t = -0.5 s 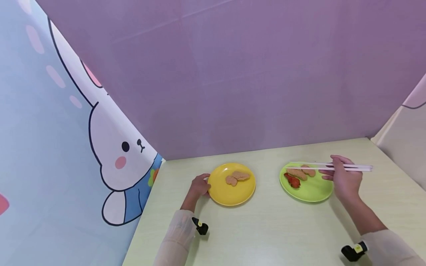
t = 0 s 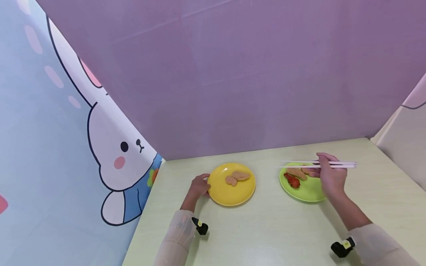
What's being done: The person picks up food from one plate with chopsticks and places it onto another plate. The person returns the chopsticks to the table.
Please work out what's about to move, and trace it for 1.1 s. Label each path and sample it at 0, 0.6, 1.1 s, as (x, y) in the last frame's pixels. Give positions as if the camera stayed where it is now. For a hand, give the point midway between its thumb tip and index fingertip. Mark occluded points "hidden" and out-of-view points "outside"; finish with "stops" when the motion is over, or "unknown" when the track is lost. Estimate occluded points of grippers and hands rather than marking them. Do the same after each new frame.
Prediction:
pair of white chopsticks: (317, 164) (303, 162) (291, 162)
right hand: (317, 154) (301, 152) (290, 152)

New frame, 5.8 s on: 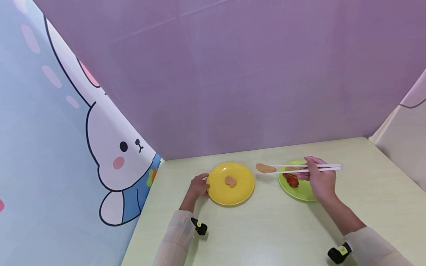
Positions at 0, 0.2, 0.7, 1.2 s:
pair of white chopsticks: (304, 168) (309, 169) (322, 171) (331, 173)
long tan chicken wing: (266, 168) (270, 169) (280, 170) (287, 171)
right hand: (305, 158) (311, 159) (324, 161) (334, 163)

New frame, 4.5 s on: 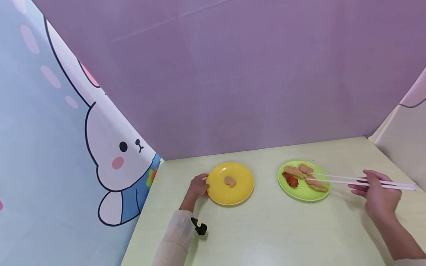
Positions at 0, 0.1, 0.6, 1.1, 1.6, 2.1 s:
pair of white chopsticks: (362, 182) (359, 181) (345, 176) (329, 174) (318, 173) (308, 174)
right hand: (365, 170) (363, 169) (349, 166) (332, 163) (320, 162) (309, 163)

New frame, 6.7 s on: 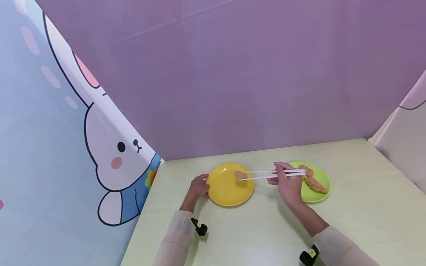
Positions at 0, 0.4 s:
pair of white chopsticks: (274, 174) (283, 175)
right hand: (274, 164) (284, 165)

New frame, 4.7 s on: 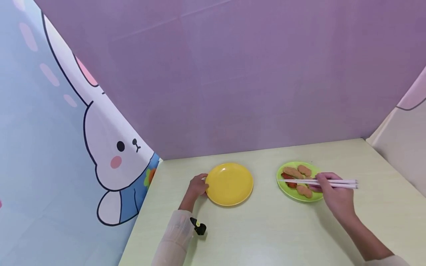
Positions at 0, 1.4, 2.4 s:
pair of white chopsticks: (317, 183) (274, 204) (272, 211)
right hand: (315, 176) (270, 211) (271, 221)

